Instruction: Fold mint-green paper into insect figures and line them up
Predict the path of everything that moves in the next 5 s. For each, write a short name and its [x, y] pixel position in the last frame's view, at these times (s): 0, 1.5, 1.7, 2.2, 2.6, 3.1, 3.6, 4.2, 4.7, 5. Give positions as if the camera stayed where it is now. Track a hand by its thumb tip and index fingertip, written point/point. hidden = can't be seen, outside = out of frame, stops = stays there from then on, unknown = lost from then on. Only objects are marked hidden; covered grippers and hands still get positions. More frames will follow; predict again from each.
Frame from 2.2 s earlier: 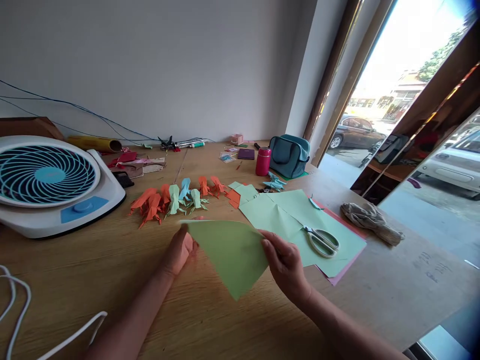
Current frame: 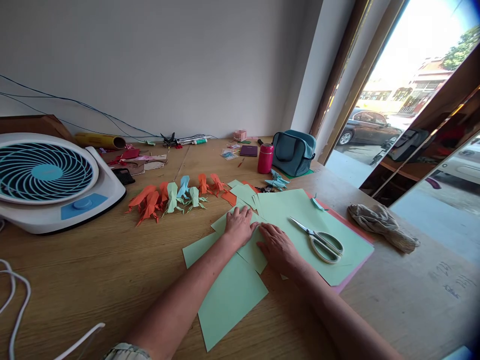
smooth mint-green paper sheet: [227, 289] [232, 283] [230, 288] [229, 282] [228, 267] [259, 301] [261, 319] [233, 276] [220, 273] [220, 269]
creased mint-green paper sheet: [242, 236] [234, 243] [234, 243] [255, 227] [265, 221] stops
left hand: [257, 221]/[253, 212] [218, 255]/[207, 244] [221, 269]/[206, 247] [213, 265]/[201, 248] [213, 254]/[208, 237] [222, 254]/[217, 251] [229, 284]/[230, 252] [207, 249]/[202, 254] [184, 257]/[187, 255] [185, 260]/[187, 241]
right hand: [260, 242]/[257, 228] [255, 283]/[241, 263] [256, 238]/[262, 218] [279, 226]/[282, 218] [268, 229]/[268, 218] [245, 261]/[245, 243] [246, 274]/[248, 265] [248, 263]/[252, 265] [240, 258]/[243, 253] [244, 252]/[246, 239]

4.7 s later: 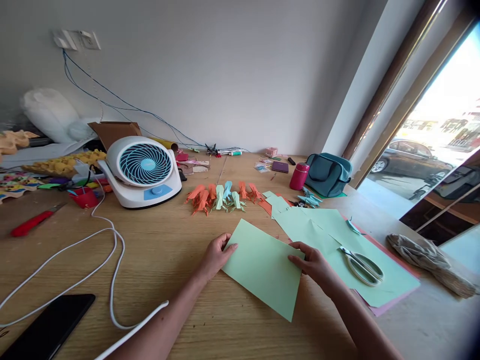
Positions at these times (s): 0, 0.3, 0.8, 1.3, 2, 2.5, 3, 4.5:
smooth mint-green paper sheet: [265, 265] [264, 262] [258, 251] [258, 249] [251, 252] [247, 254] [245, 257] [247, 263]
left hand: [240, 243]/[238, 244] [240, 246]/[237, 233] [234, 240]/[232, 225] [230, 241]/[231, 228] [259, 271]/[271, 266] [257, 270]/[268, 265] [262, 273]/[262, 276] [260, 259]/[257, 262]
right hand: [288, 254]/[286, 252] [290, 251]/[287, 242] [282, 262]/[274, 253] [281, 262]/[273, 257] [281, 259]/[273, 258] [283, 267]/[275, 257] [284, 268]/[275, 263] [283, 264]/[282, 265]

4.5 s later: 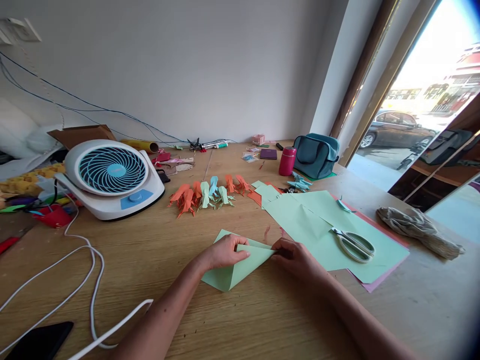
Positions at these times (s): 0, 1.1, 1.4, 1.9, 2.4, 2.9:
smooth mint-green paper sheet: [236, 261] [232, 261] [234, 262] [238, 274] [237, 274] [235, 279]
left hand: [249, 256]/[247, 259] [256, 283]/[252, 274] [255, 286]/[252, 281] [258, 298]/[256, 277] [260, 277]/[255, 270] [263, 271]/[255, 271]
right hand: [273, 257]/[273, 257] [271, 274]/[265, 272] [270, 274]/[267, 276] [271, 287]/[272, 286] [274, 265]/[277, 269] [277, 259]/[280, 266]

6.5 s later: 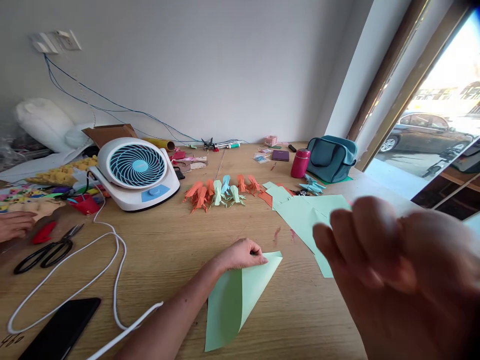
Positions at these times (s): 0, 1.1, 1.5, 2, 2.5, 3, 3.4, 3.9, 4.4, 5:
smooth mint-green paper sheet: [240, 295] [248, 283] [252, 281] [250, 277] [236, 285] [237, 271] [240, 267] [242, 263] [245, 257] [249, 249]
left hand: [267, 263]/[257, 267] [271, 251]/[266, 253] [273, 251]/[267, 253] [269, 249]/[264, 254] [269, 264]/[264, 265] [263, 256]/[256, 257] [265, 260]/[260, 260] [261, 251]/[256, 254] [260, 246]/[257, 247] [261, 243]/[258, 246]
right hand: [390, 271]/[358, 283] [285, 239]/[275, 234] [282, 243]/[278, 238] [293, 236]/[286, 233] [285, 268]/[278, 264] [283, 259]/[285, 266] [278, 267]/[280, 267] [280, 252]/[284, 261] [281, 248]/[283, 247] [282, 243]/[282, 248]

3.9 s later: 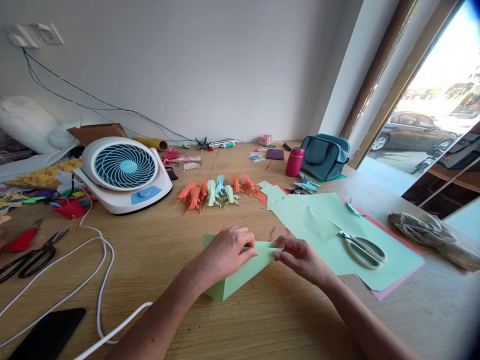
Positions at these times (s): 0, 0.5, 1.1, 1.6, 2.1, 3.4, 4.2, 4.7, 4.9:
smooth mint-green paper sheet: [235, 265] [239, 258] [243, 250] stops
left hand: [255, 252]/[250, 255] [254, 247]/[250, 248] [255, 244]/[252, 247] [260, 251]/[255, 250] [258, 258]/[260, 260] [263, 249]/[260, 255] [262, 246]/[261, 252] [261, 247]/[261, 251] [264, 248]/[263, 255]
right hand: [274, 253]/[279, 261] [275, 249]/[277, 247] [276, 243]/[277, 248] [272, 247]/[272, 250] [267, 255]/[268, 254] [277, 245]/[277, 244] [281, 244]/[279, 243] stops

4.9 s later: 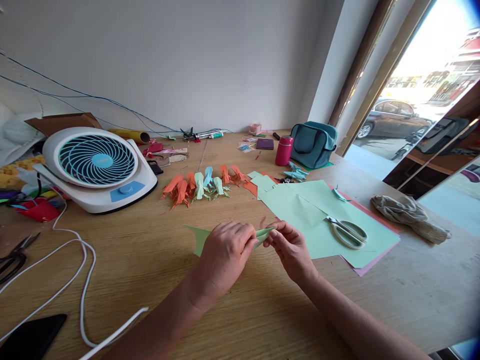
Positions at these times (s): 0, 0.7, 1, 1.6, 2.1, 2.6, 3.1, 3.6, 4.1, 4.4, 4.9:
left hand: [252, 238]/[251, 245] [254, 241]/[252, 250] [253, 240]/[251, 250] [250, 241]/[248, 246] [252, 238]/[246, 242] [253, 235]/[244, 240] [254, 234]/[242, 240] [255, 232]/[243, 241] stops

